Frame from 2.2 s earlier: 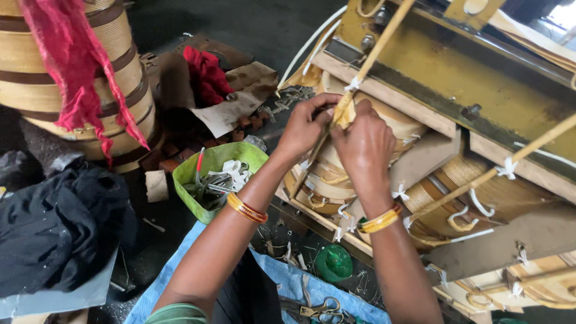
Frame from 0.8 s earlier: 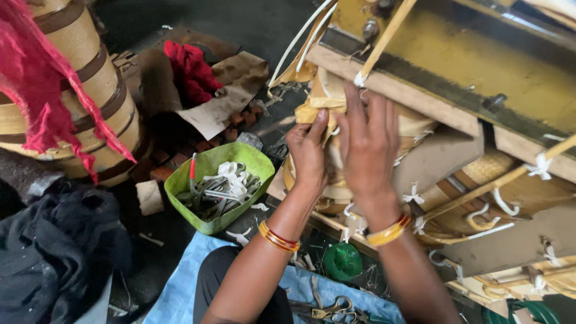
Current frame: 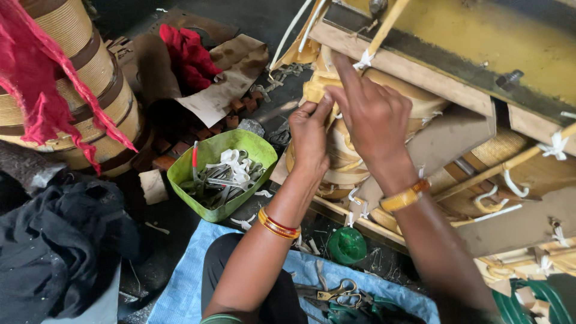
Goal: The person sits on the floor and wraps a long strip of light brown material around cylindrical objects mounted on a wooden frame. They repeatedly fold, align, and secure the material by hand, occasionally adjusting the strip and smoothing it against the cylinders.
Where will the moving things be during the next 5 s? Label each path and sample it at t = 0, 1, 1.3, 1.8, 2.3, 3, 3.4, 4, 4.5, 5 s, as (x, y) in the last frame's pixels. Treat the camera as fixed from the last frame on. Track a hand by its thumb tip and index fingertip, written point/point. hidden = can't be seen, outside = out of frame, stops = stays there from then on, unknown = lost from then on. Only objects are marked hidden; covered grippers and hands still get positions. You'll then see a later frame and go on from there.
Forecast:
short tan paper wrapping strip: (318, 91) (340, 83) (346, 82) (349, 83) (351, 86) (357, 81) (353, 79) (353, 83) (357, 78) (358, 84)
left hand: (329, 93)/(332, 106) (335, 88)/(317, 90) (338, 88)/(335, 83) (337, 87)/(343, 72) (329, 109)/(346, 79) (356, 89)/(352, 76) (348, 85)/(351, 80) (353, 81)/(353, 81) (352, 81)/(350, 74) (351, 80)/(350, 69)
right hand: (338, 95)/(350, 73) (357, 252)/(350, 222) (350, 256)/(353, 224) (364, 152)/(385, 125) (350, 123)/(370, 92) (340, 147)/(362, 110) (322, 132)/(348, 103) (368, 126)/(386, 96) (353, 100)/(374, 72) (374, 100)/(382, 78)

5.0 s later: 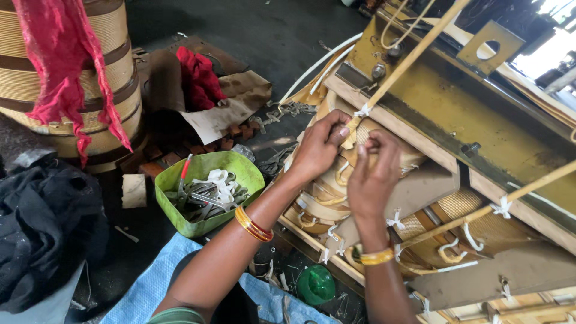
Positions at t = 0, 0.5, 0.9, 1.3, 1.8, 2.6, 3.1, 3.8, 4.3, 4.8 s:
left hand: (346, 129)/(346, 121) (340, 125)/(352, 115) (328, 141)/(333, 123) (324, 140)/(334, 131) (321, 143)/(333, 129) (323, 145)/(330, 138) (327, 138)/(334, 138) (325, 146)/(327, 137) (308, 147)/(316, 134) (283, 130)/(289, 122)
right hand: (363, 148)/(372, 133) (360, 158)/(343, 144) (365, 156)/(341, 141) (356, 155)/(323, 150) (342, 163)/(331, 153) (341, 147)/(315, 130) (380, 174)/(340, 152) (340, 146)/(322, 132) (338, 148)/(304, 123) (337, 167)/(322, 148)

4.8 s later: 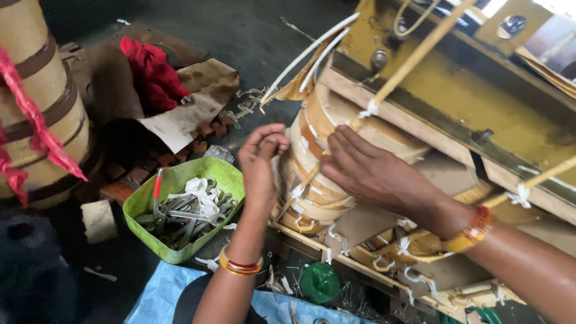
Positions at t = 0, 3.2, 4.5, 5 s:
short tan paper wrapping strip: (353, 127) (333, 130) hidden hidden
right hand: (348, 175)/(329, 156) outside/(373, 281) outside outside

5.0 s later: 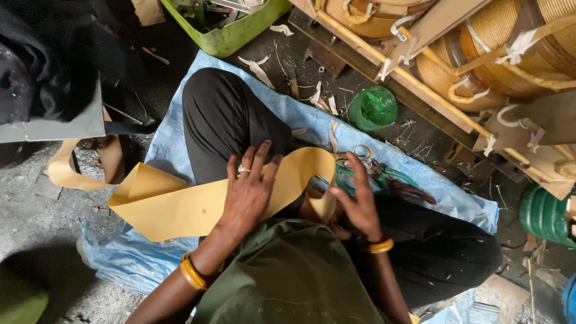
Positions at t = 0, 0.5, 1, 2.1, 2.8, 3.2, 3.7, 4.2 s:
long tan paper strip: (265, 184) (296, 173) (341, 181) (423, 251) (420, 265) (428, 270) (435, 272) (432, 272)
left hand: (270, 181)/(275, 157) (267, 169)/(265, 161) (285, 149)/(273, 152) (377, 215)/(387, 194) (393, 209)/(408, 219) (397, 220)/(409, 214) (405, 219)/(406, 213) (399, 214)/(402, 213)
right hand: (332, 187)/(353, 152) (379, 183)/(385, 169) (444, 195)/(436, 197) (505, 302)/(488, 294) outside outside outside outside

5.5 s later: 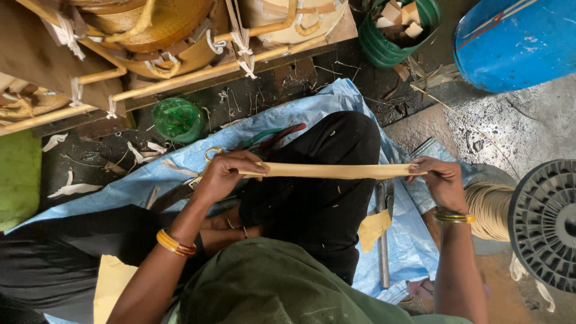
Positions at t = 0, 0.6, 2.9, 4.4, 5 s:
long tan paper strip: (331, 170) (326, 175) hidden (134, 31) outside
left hand: (247, 174)/(262, 170) (253, 182)/(263, 179) (102, 156)/(104, 149) outside outside
right hand: (417, 175)/(413, 170) (398, 158)/(392, 157) (210, 126)/(197, 115) outside outside

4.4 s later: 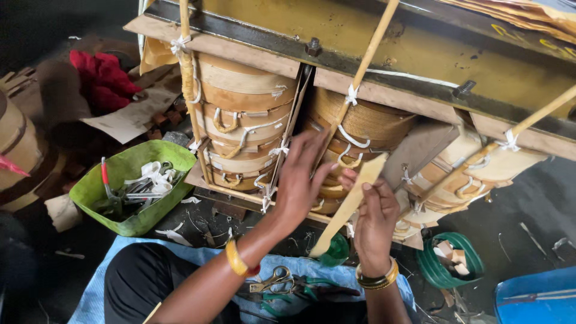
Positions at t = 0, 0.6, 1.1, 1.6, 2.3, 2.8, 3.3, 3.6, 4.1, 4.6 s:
long tan paper strip: (351, 202) (348, 163) (344, 192) (376, 201) (467, 189) (460, 215) (392, 202) (200, 166) (288, 162) (267, 163)
left hand: (334, 165)/(326, 132) (351, 129)/(338, 113) (322, 132)/(325, 110) (313, 134)/(317, 128) (332, 142)/(323, 134) (332, 140)/(326, 134) (331, 143)/(336, 141) (324, 138)/(322, 142) (323, 134)/(329, 122) (330, 132)/(333, 126)
right hand: (362, 185)/(354, 179) (350, 169)/(350, 154) (340, 137)/(335, 129) (351, 173)/(350, 161) (378, 159)/(384, 162) (357, 182)/(363, 176) (282, 139)/(293, 149) (329, 178)/(322, 172) (350, 156)/(349, 130) (333, 151)/(338, 128)

